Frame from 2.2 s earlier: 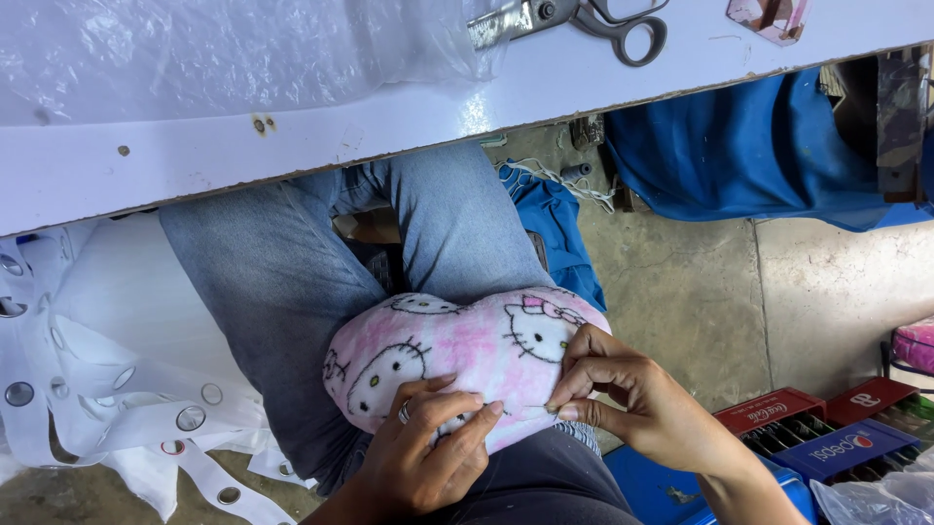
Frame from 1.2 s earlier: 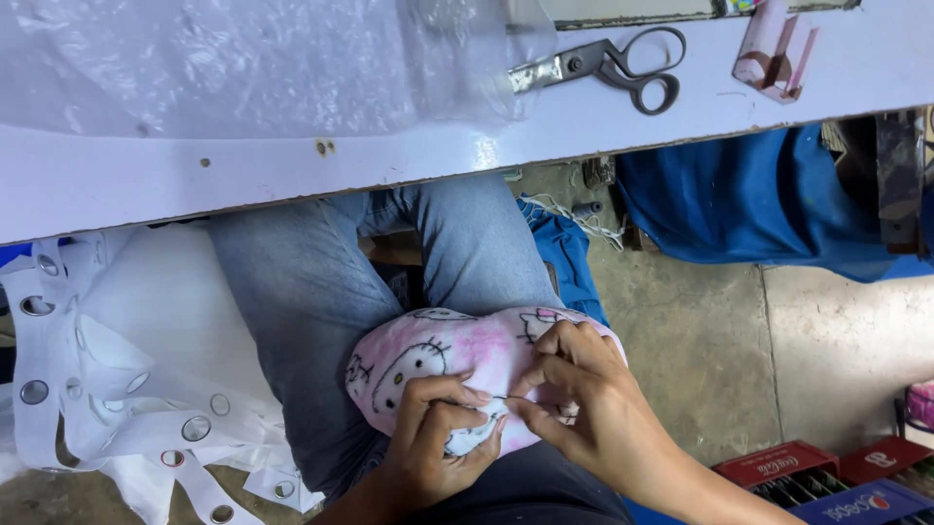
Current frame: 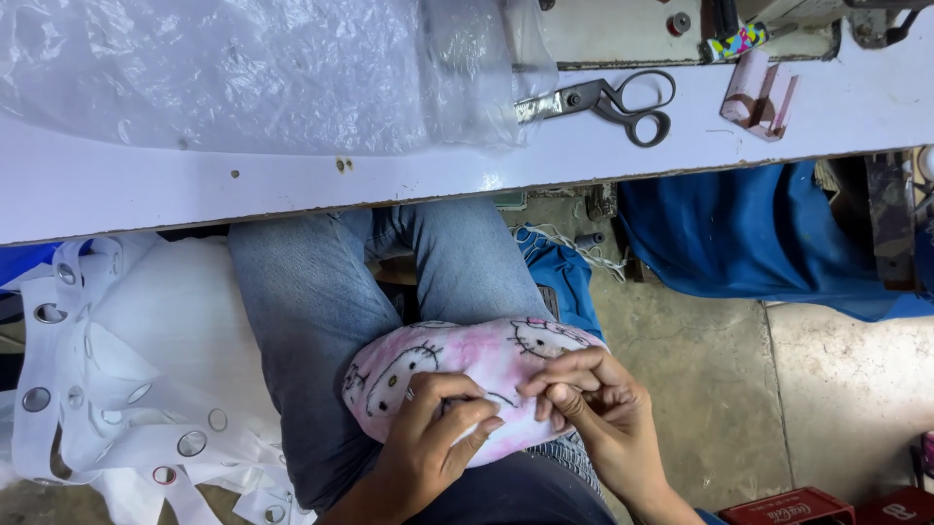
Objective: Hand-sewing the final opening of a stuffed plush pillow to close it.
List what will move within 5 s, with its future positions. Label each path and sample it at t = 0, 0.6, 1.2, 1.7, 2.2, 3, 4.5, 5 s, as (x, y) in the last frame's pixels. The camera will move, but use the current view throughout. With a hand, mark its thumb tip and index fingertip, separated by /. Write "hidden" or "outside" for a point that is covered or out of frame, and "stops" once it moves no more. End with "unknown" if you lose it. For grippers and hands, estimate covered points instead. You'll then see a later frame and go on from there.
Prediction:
left hand: (501, 423)/(496, 410) (500, 435)/(485, 422) (493, 437)/(470, 432) (499, 442)/(479, 429) (498, 431)/(493, 423) (500, 432)/(499, 422) (461, 413)/(457, 405) unknown
right hand: (554, 388)/(546, 375) (538, 422)/(576, 435) (533, 425)/(570, 436) (538, 429)/(575, 440) (535, 423)/(574, 436) (526, 427)/(536, 427) (525, 404)/(518, 400) (516, 361)/(510, 362)

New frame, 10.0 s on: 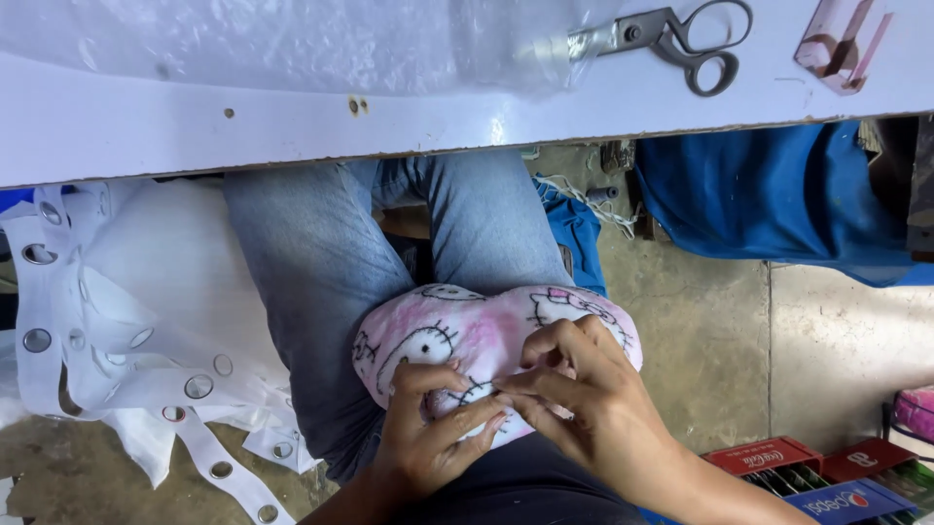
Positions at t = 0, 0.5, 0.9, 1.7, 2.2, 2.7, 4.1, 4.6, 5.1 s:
pink heart-shaped Hello Kitty plush pillow: (493, 357) (488, 364) (479, 366) (482, 379) (500, 376) (516, 370) (515, 359) stops
thin sewing needle with thread: (492, 386) (494, 382) hidden hidden hidden hidden (542, 401) stops
left hand: (503, 410)/(502, 396) (503, 404)/(478, 391) (506, 393)/(475, 387) (507, 425)/(471, 414) (484, 447)/(488, 420) (451, 407)/(522, 408) (498, 395)/(477, 407) (507, 422)/(473, 406) (497, 402)/(470, 403)
right hand: (507, 399)/(497, 378) (508, 391)/(507, 387) (587, 404)/(582, 419) (576, 369)/(574, 350) (584, 368)/(583, 370) (587, 397)/(582, 389) (568, 405)/(581, 413) (559, 411)/(555, 397) (564, 399)/(566, 405)

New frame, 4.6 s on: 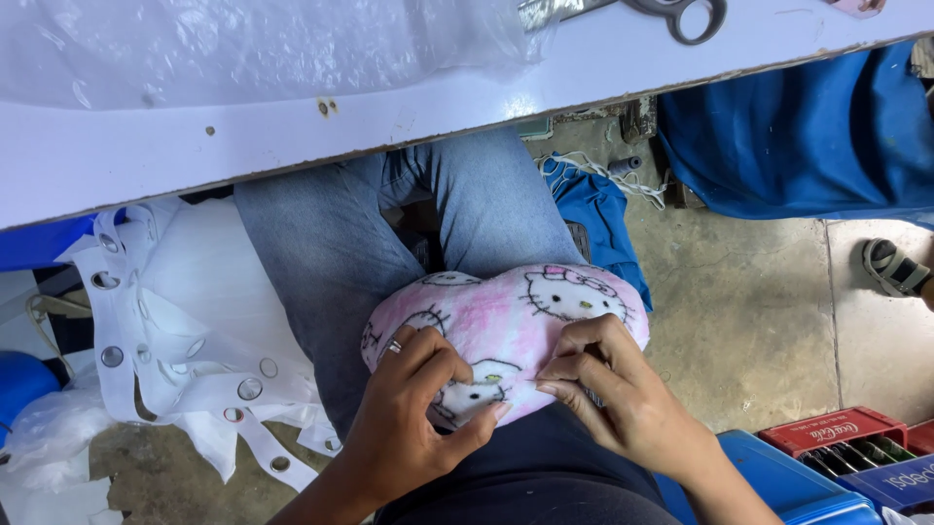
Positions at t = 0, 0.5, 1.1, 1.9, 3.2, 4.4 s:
pink heart-shaped Hello Kitty plush pillow: (504, 340) (499, 344) (498, 343) (492, 345) (467, 351) (517, 360)
left hand: (496, 405)/(463, 391) (486, 385)/(460, 388) (489, 380)/(460, 380) (490, 377)/(464, 371) (461, 357)/(470, 338) (519, 376)/(532, 370)
right hand: (551, 390)/(548, 376) (557, 378)/(561, 384) (560, 368)/(554, 374) (554, 367)/(542, 371) (554, 388)/(544, 390) (534, 353)/(510, 288)

